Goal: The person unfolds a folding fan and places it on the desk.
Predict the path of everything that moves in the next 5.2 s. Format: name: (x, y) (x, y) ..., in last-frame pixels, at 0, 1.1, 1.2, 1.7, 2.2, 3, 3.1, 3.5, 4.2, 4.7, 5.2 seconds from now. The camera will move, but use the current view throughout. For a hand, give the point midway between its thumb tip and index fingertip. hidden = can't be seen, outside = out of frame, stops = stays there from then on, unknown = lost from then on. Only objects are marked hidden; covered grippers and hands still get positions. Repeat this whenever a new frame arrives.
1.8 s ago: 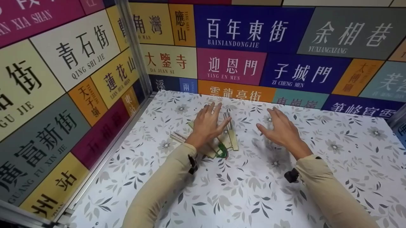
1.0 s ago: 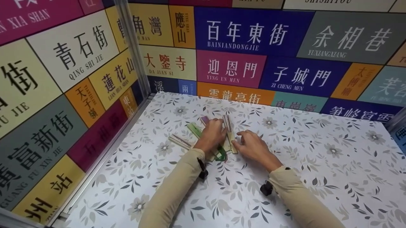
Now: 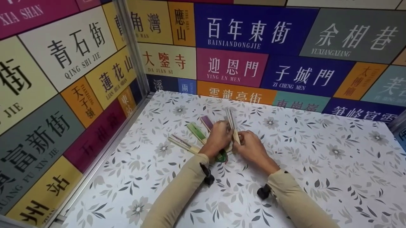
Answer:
white folding fan with red blossoms: (233, 128) (248, 122) (248, 122) (247, 123) (248, 123) (248, 122) (250, 122) (251, 121) (252, 122) stops
left hand: (235, 126) (248, 125) stops
right hand: (239, 137) (249, 135) (250, 136) (250, 137) (251, 136) (255, 135) (255, 135) (256, 136) stops

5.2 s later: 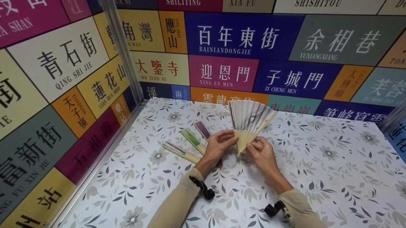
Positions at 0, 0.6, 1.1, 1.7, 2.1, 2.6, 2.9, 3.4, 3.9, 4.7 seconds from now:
white folding fan with red blossoms: (247, 125) (247, 123) (247, 123) (247, 123) (248, 122) (247, 121) (248, 120) stops

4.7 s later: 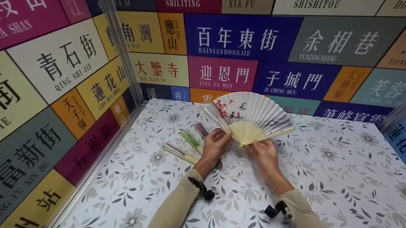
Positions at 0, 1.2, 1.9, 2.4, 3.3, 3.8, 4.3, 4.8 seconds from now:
white folding fan with red blossoms: (246, 118) (245, 115) (243, 114) (241, 114) (252, 118) (273, 126) (291, 132) (306, 136)
left hand: (234, 130) (230, 128) (227, 127) (225, 125) (235, 126) (254, 132) (271, 135) (281, 136)
right hand: (258, 137) (258, 136) (257, 137) (254, 137) (267, 135) (286, 142) (304, 147) (317, 146)

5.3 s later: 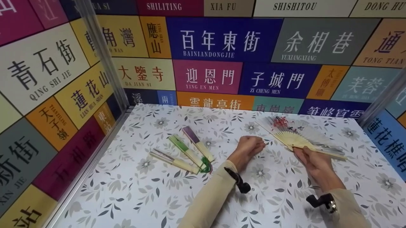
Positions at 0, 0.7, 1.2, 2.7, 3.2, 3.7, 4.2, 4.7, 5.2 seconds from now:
purple folding fan: (199, 144) (199, 144) (199, 144) (188, 142) (196, 135) (204, 133) (219, 132) (246, 126) (255, 124)
left hand: (266, 136) (250, 135) (227, 129) (201, 129) (205, 123) (224, 125) (236, 129) (249, 130) (248, 132)
right hand: (304, 142) (279, 141) (231, 145) (210, 149) (215, 145) (223, 139) (238, 136) (252, 137) (252, 139)

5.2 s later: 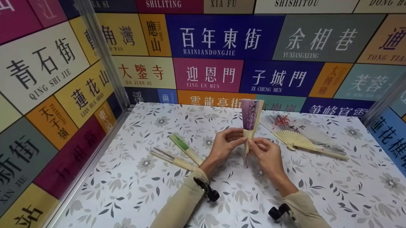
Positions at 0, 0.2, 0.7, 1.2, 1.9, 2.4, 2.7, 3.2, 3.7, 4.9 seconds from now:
right hand: (253, 138) (255, 137) (256, 136) (256, 137) (257, 136) (258, 136) (259, 136) (259, 136) stops

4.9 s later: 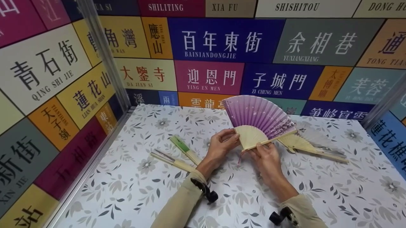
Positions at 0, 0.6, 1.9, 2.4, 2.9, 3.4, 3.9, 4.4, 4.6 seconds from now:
purple folding fan: (254, 124) (253, 123) (252, 120) (251, 117) (250, 117) (248, 116) (244, 117) (242, 125) (241, 127)
left hand: (242, 131) (241, 131) (239, 129) (237, 128) (236, 128) (234, 127) (230, 128) (227, 133) (226, 134)
right hand: (262, 137) (262, 137) (264, 137) (264, 137) (263, 137) (263, 137) (259, 139) (256, 145) (255, 146)

